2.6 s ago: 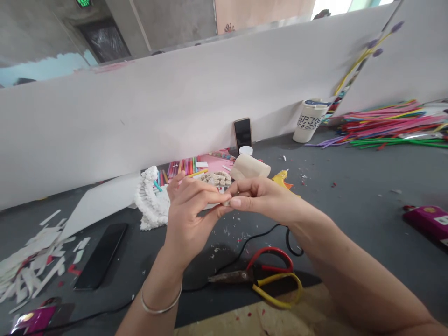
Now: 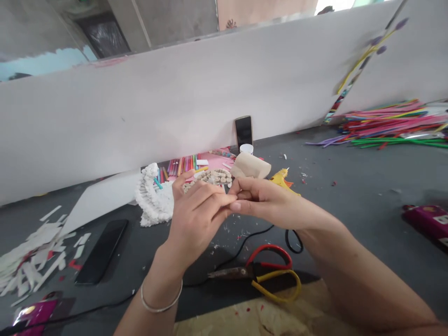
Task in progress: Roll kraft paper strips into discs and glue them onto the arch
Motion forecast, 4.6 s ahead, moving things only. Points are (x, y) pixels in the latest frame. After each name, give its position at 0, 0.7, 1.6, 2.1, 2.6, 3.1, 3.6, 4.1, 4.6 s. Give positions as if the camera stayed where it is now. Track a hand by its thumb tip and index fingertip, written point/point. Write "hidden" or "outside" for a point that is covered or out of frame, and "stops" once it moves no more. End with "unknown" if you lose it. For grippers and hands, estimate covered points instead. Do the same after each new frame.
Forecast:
small kraft paper strip coil: hidden (228, 204) (232, 206) (233, 204) (233, 202) (234, 203) (231, 195) (226, 195) (227, 208)
left hand: (233, 204)/(235, 202) (232, 205)/(238, 202) (235, 206)/(239, 203) (232, 206)/(237, 203) (234, 208)/(232, 200) (239, 206)/(239, 199) (238, 204)/(235, 183) (228, 195)/(226, 205) (235, 210)/(226, 219)
right hand: (229, 204)/(234, 206) (232, 203)/(236, 204) (232, 208)/(236, 209) (233, 204)/(237, 206) (238, 196)/(229, 201) (240, 207)/(245, 209) (238, 200)/(247, 204) (235, 198)/(239, 210) (236, 212)/(244, 219)

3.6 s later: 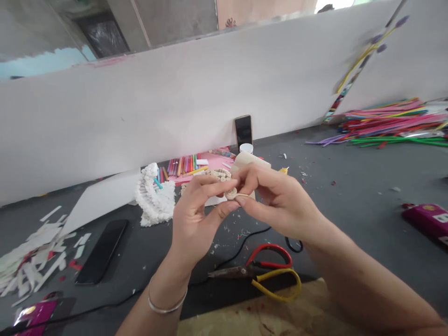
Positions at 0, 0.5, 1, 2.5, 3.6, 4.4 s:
small kraft paper strip coil: (232, 194) (226, 194) (227, 207) (223, 201) (198, 227) (210, 232)
yellow hot glue gun: (283, 172) (283, 172) (283, 172) (283, 172) (289, 180) (233, 251)
left hand: (238, 204)/(236, 182) (229, 195)/(226, 204) (235, 209)/(226, 219) (221, 199)/(218, 199) (197, 227)/(198, 229) (206, 231)/(209, 234)
right hand: (238, 200)/(247, 204) (235, 197)/(240, 210) (237, 211)/(245, 219) (277, 153)/(270, 159) (290, 183)/(289, 187) (232, 262)/(248, 265)

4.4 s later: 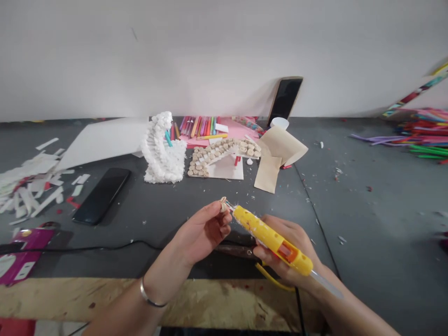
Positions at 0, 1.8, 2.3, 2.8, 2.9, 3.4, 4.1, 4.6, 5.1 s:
small kraft paper strip coil: (224, 204) (211, 192) (181, 178) (144, 170) (134, 168) (242, 212) (244, 218) (244, 215) (243, 214)
yellow hot glue gun: (272, 240) hidden (365, 221) (396, 234) stops
left hand: (221, 203)/(222, 206) (211, 191)/(210, 188) (183, 179)/(177, 172) unknown

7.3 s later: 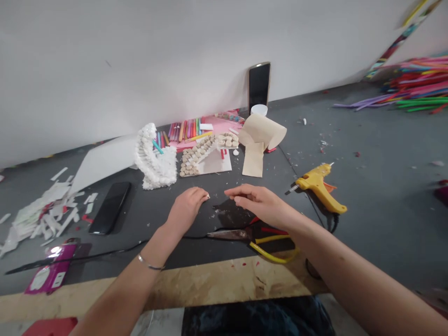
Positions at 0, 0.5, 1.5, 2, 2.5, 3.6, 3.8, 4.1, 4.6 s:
small kraft paper strip coil: (207, 197) hidden hidden (195, 193) (207, 187) (201, 192) (203, 191) (205, 193) (207, 191)
yellow hot glue gun: (317, 184) (317, 184) (317, 184) (312, 184) (336, 162) (249, 202) (245, 203) stops
left hand: (207, 197)/(208, 199) (208, 197)/(207, 202) (206, 194)/(209, 202) (195, 193)/(200, 188) (206, 190)/(207, 189) (203, 194)/(204, 189) (207, 193)/(206, 187) (211, 194)/(207, 190) (210, 194)/(209, 187)
right hand: (235, 198)/(224, 194) (239, 196)/(227, 192) (322, 210)/(318, 210) (317, 191)/(323, 193) (323, 172)/(319, 167) (243, 214)/(241, 218) (238, 213)/(238, 218) (235, 217)/(236, 222) (237, 215)/(243, 224)

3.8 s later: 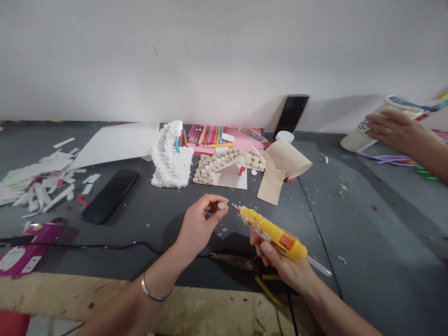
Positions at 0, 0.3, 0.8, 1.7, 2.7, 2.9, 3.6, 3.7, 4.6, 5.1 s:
small kraft paper strip coil: (222, 205) (226, 208) (229, 207) (227, 206) (226, 203) (222, 202) (225, 205) (227, 207) (224, 195) (219, 174)
yellow hot glue gun: (273, 234) (269, 238) (273, 238) (272, 238) (296, 233) (297, 215) (291, 214) stops
left hand: (226, 209)/(225, 202) (232, 212)/(227, 206) (234, 213)/(231, 203) (233, 211)/(228, 204) (228, 205)/(227, 199) (226, 205)/(220, 199) (225, 210)/(225, 197) (225, 211)/(227, 197) (204, 201)/(202, 189) (202, 197)/(197, 181)
right hand: (258, 241)/(253, 245) (256, 245)/(251, 248) (259, 244)/(259, 254) (254, 245)/(266, 261) (273, 233)/(273, 236) (282, 224)/(295, 229) (273, 218)/(269, 210) (251, 213)/(245, 209) (227, 199)/(226, 197) (219, 179)/(218, 177)

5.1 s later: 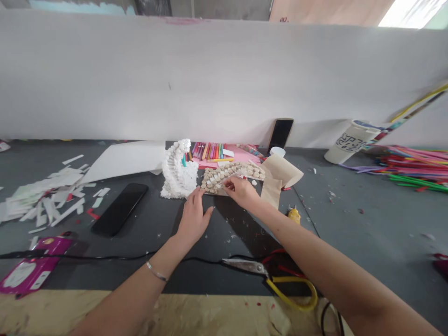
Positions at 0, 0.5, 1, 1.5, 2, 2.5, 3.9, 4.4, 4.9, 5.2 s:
left hand: (211, 206)/(206, 191) (211, 207)/(209, 191) (211, 207)/(208, 192) (211, 208)/(208, 192) (211, 208)/(208, 192) (207, 203)/(209, 198) (211, 209)/(203, 223) (211, 206)/(208, 217) (212, 206)/(207, 217) (212, 207)/(210, 213)
right hand: (226, 189)/(224, 187) (223, 189)/(221, 187) (225, 188)/(222, 188) (224, 188)/(222, 188) (223, 188)/(222, 188) (255, 199)/(259, 207) (319, 198)/(311, 199) (320, 198)/(312, 202) (322, 198)/(316, 203) (322, 199)/(313, 210)

